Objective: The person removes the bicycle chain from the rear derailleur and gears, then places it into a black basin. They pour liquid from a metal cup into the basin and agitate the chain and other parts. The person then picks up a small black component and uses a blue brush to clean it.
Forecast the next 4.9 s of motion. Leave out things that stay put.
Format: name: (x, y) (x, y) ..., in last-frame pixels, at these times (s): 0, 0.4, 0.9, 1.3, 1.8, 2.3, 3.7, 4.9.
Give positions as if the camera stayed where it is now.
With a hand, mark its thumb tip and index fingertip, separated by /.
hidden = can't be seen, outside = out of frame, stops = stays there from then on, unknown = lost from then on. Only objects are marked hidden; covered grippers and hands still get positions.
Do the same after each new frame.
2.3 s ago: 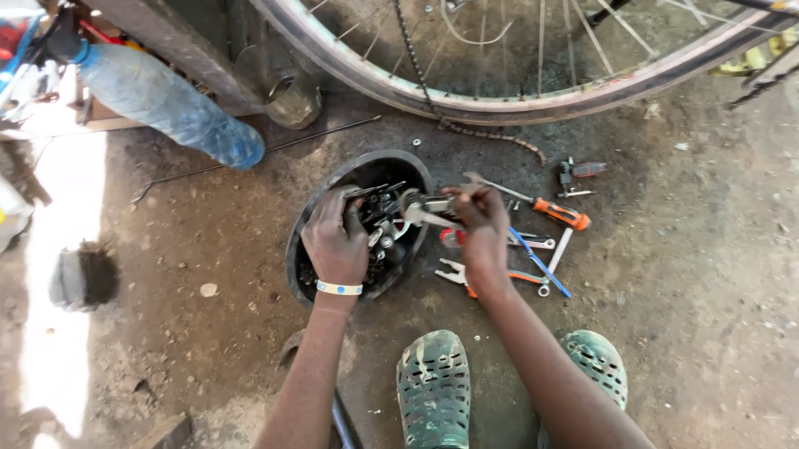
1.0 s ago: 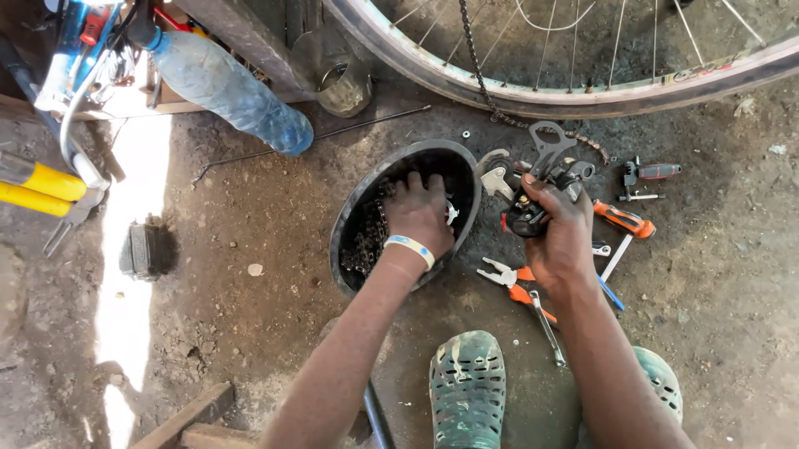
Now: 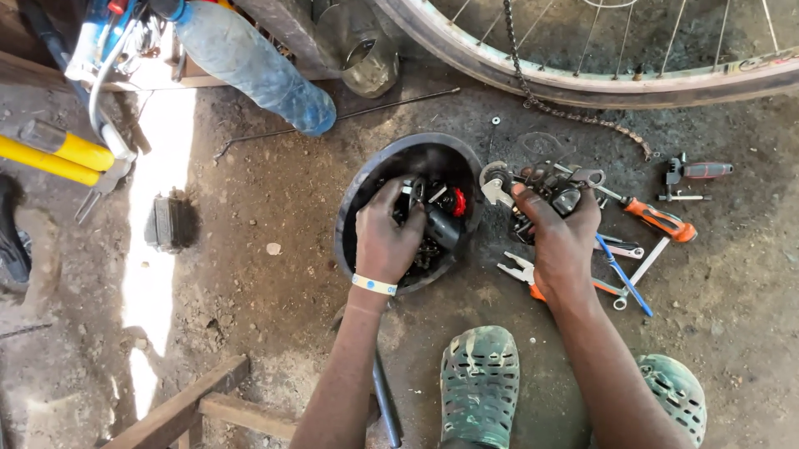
bunch of bicycle derailleurs: (539, 196) (532, 209) (491, 186) (485, 185) (508, 199) (512, 200) (522, 207) (525, 208)
derailleur with silver hanger: (413, 195) (413, 200) (448, 160) (454, 165) (506, 168) (513, 174) (523, 180) (525, 180)
small black pulley wheel: hidden hidden hidden hidden hidden hidden (452, 235) (472, 234)
left hand: (417, 207)/(419, 180) (415, 185)/(415, 159) (427, 130)/(447, 123) (412, 133)/(445, 128) (407, 191)/(414, 173) (451, 216)/(452, 206) (434, 249)/(434, 212) (458, 242)/(462, 225)
right hand: (512, 184)/(540, 178) (543, 194)/(534, 202) (489, 177)/(483, 153) (495, 170)/(495, 154) (550, 167)/(531, 163) (556, 172)/(539, 171) (562, 185)/(558, 183) (561, 178)/(550, 183)

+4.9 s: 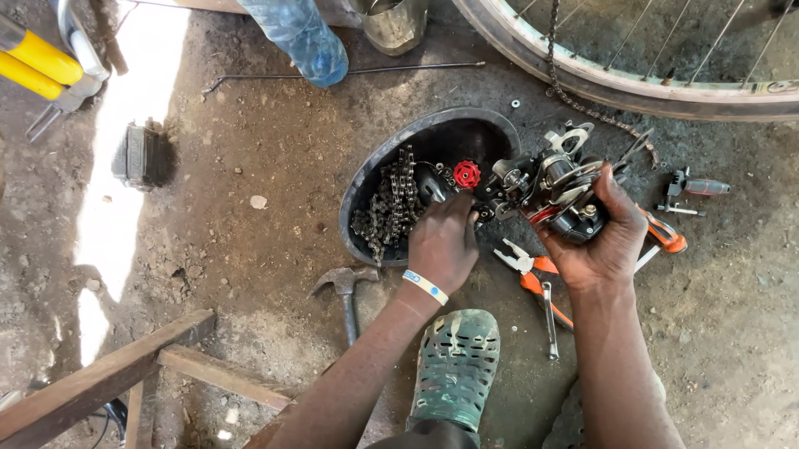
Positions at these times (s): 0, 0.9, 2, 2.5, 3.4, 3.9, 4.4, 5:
bunch of bicycle derailleurs: (556, 190) (545, 187) (545, 192) (543, 189) (542, 184) (538, 186) (478, 166) (460, 163)
derailleur with silver hanger: (562, 160) (555, 161) (559, 162) (557, 162) (560, 161) (556, 155) (481, 135) hidden
small black pulley wheel: (482, 213) (484, 225) (494, 232) (472, 217) (502, 247) (498, 245) (466, 226) (426, 206)
left hand: (467, 219)/(472, 202) (465, 238)/(474, 227) (473, 246)/(489, 233) (475, 219)/(483, 212) (479, 261)/(492, 250) (477, 255)/(491, 247) (449, 235)/(457, 235) (415, 214)/(419, 209)
right hand: (602, 163)/(588, 167) (592, 167)/(578, 169) (596, 175)/(584, 170) (591, 175)/(581, 171) (598, 176)/(584, 165) (590, 173)/(589, 169) (467, 149)/(492, 134) (447, 151)/(494, 122)

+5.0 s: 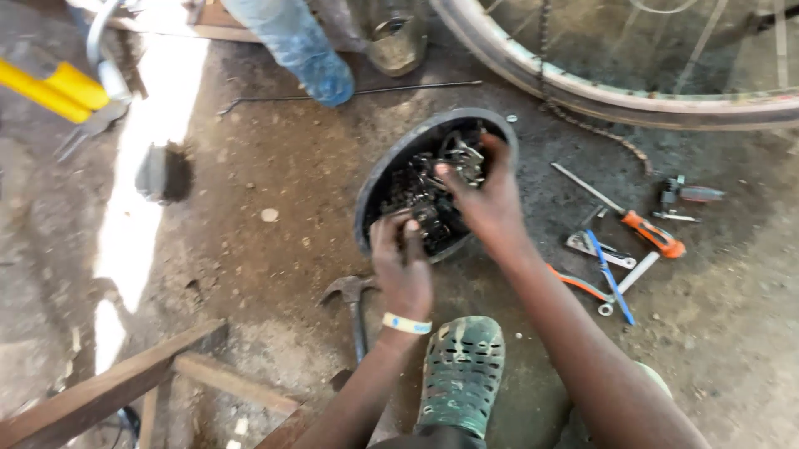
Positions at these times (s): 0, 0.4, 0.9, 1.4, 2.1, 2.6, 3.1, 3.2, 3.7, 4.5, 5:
black plastic basin: (437, 185) (437, 185) (431, 191) (430, 189) (412, 173) (306, 161) (314, 168) (311, 167) (309, 167) (300, 175) (300, 175)
bunch of bicycle derailleurs: (449, 175) (324, 164) stops
small black pulley wheel: (422, 217) (456, 161) hidden hidden hidden hidden hidden hidden hidden hidden hidden
orange-handled screwdriver: (629, 218) (629, 218) (629, 218) (629, 218) (629, 218) (629, 218) (629, 218) (629, 218) (629, 218) (629, 218) (674, 242)
left hand: (412, 225)/(415, 220) (439, 157)/(440, 153) (371, 202)/(356, 182) (364, 216)/(352, 200) (358, 177)/(345, 179) (260, 184)/(253, 190) (264, 194)/(256, 191) (261, 194)/(248, 190) (277, 178)/(247, 180) (571, 293)/(572, 273) (534, 291)/(561, 260)
right hand: (440, 165)/(484, 137) (501, 166)/(524, 157) (499, 190)/(503, 184) (466, 188)/(474, 186) (482, 182)/(496, 169) (573, 141)/(578, 133) (552, 111)/(570, 115) (544, 140)/(544, 120) outside/(781, 240) (656, 250)/(674, 216) (701, 278)/(700, 247)

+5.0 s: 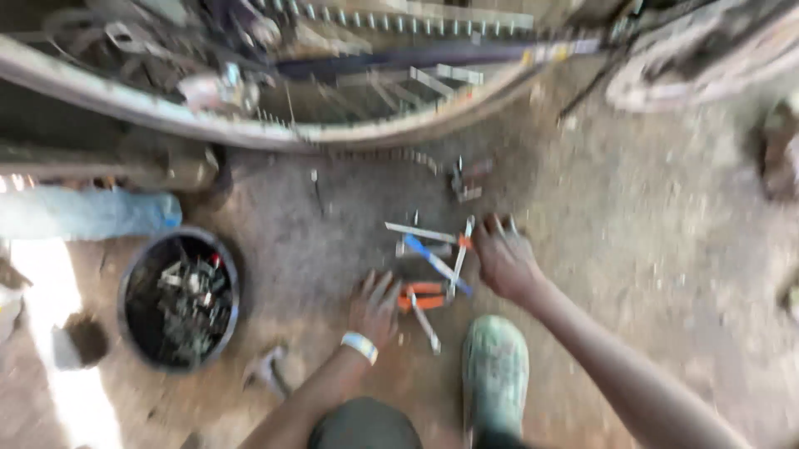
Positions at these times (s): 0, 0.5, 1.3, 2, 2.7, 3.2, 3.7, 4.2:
orange-handled screwdriver: (463, 241) (498, 226) (466, 310) (462, 334) (451, 315) (442, 297) stops
blue toothbrush: (437, 263) (437, 263) (447, 289) (416, 268) (338, 257) (346, 284) (382, 308) (396, 309)
chain breaker tool with red-grey handle: (467, 177) (467, 177) (467, 177) (467, 177) (467, 177) (467, 177) (452, 203) (448, 250)
left hand: (395, 314)/(400, 283) (401, 306)/(406, 272) (407, 277)/(417, 264) (379, 273)/(381, 259) (315, 273)/(320, 269) (319, 286)/(329, 289) (362, 304)/(369, 309) (382, 300)/(381, 292)
right hand: (488, 263)/(479, 238) (514, 246)/(512, 229) (471, 331)/(479, 309) (473, 358)/(477, 336) (461, 338)/(465, 316) (430, 302)/(438, 285) (460, 238)/(444, 205) (445, 266)/(448, 253)

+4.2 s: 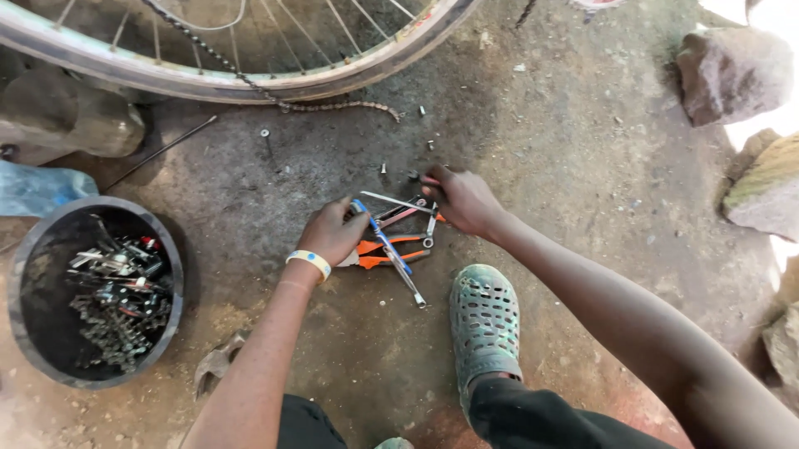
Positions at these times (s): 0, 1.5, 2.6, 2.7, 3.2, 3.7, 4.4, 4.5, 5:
blue toothbrush: (382, 237) (387, 251) (389, 243) (394, 240) (445, 210) (460, 207) (459, 217) (462, 216) (479, 204)
chain breaker tool with red-grey handle: (426, 182) (440, 214) (410, 166) stops
orange-handled pliers: (360, 254) (360, 254) (360, 254) (360, 254) (360, 254) (384, 257) (366, 240) (355, 230) (351, 228)
small silver ring wrench: (409, 282) (409, 282) (409, 282) (409, 282) (409, 282) (409, 282) (388, 277) (384, 275) (387, 287)
set of hex keys: (399, 212) (399, 212) (399, 212) (399, 212) (399, 212) (399, 212) (377, 206) (365, 198) (354, 193)
left hand: (370, 215)/(364, 219) (360, 234)/(353, 233) (384, 208)/(387, 208) (387, 205)/(389, 204) (339, 232)/(331, 216) (378, 267)/(394, 235) (360, 252)/(364, 222) (355, 249)/(350, 206) (355, 250)/(339, 205)
right hand: (428, 189)/(428, 178) (440, 227)/(436, 215) (392, 252)/(389, 238) (388, 257)/(385, 246) (448, 215)/(444, 219) (460, 214)/(458, 218) (462, 217)/(460, 221) (465, 216)/(462, 220) (479, 201)/(476, 207)

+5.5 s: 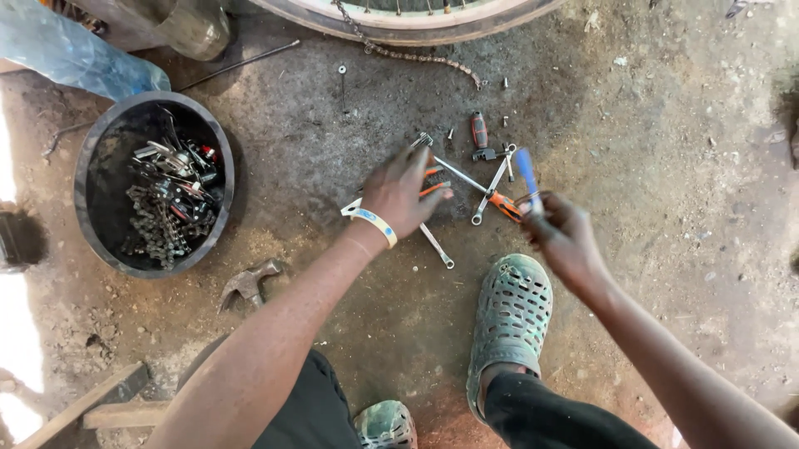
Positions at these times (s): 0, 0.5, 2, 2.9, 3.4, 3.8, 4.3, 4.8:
blue toothbrush: (532, 190) (487, 205) (166, 221) stops
chain breaker tool with red-grey handle: (481, 137) (481, 137) (481, 137) (484, 143) (466, 228) (451, 217) (441, 218) (448, 228)
left hand: (445, 195)/(429, 168) (477, 187)/(472, 187) (143, 131)/(92, 122) (438, 232)/(429, 199) (458, 214)/(465, 222) (441, 195)/(446, 222) (431, 195)/(433, 219) (426, 197)/(429, 218)
right hand: (528, 211)/(523, 211) (489, 225)/(481, 237) (467, 238)/(463, 219) (490, 167)/(500, 159) (465, 226)/(463, 227) (472, 228)/(479, 213) (449, 295)/(450, 293) (460, 283)/(450, 264)

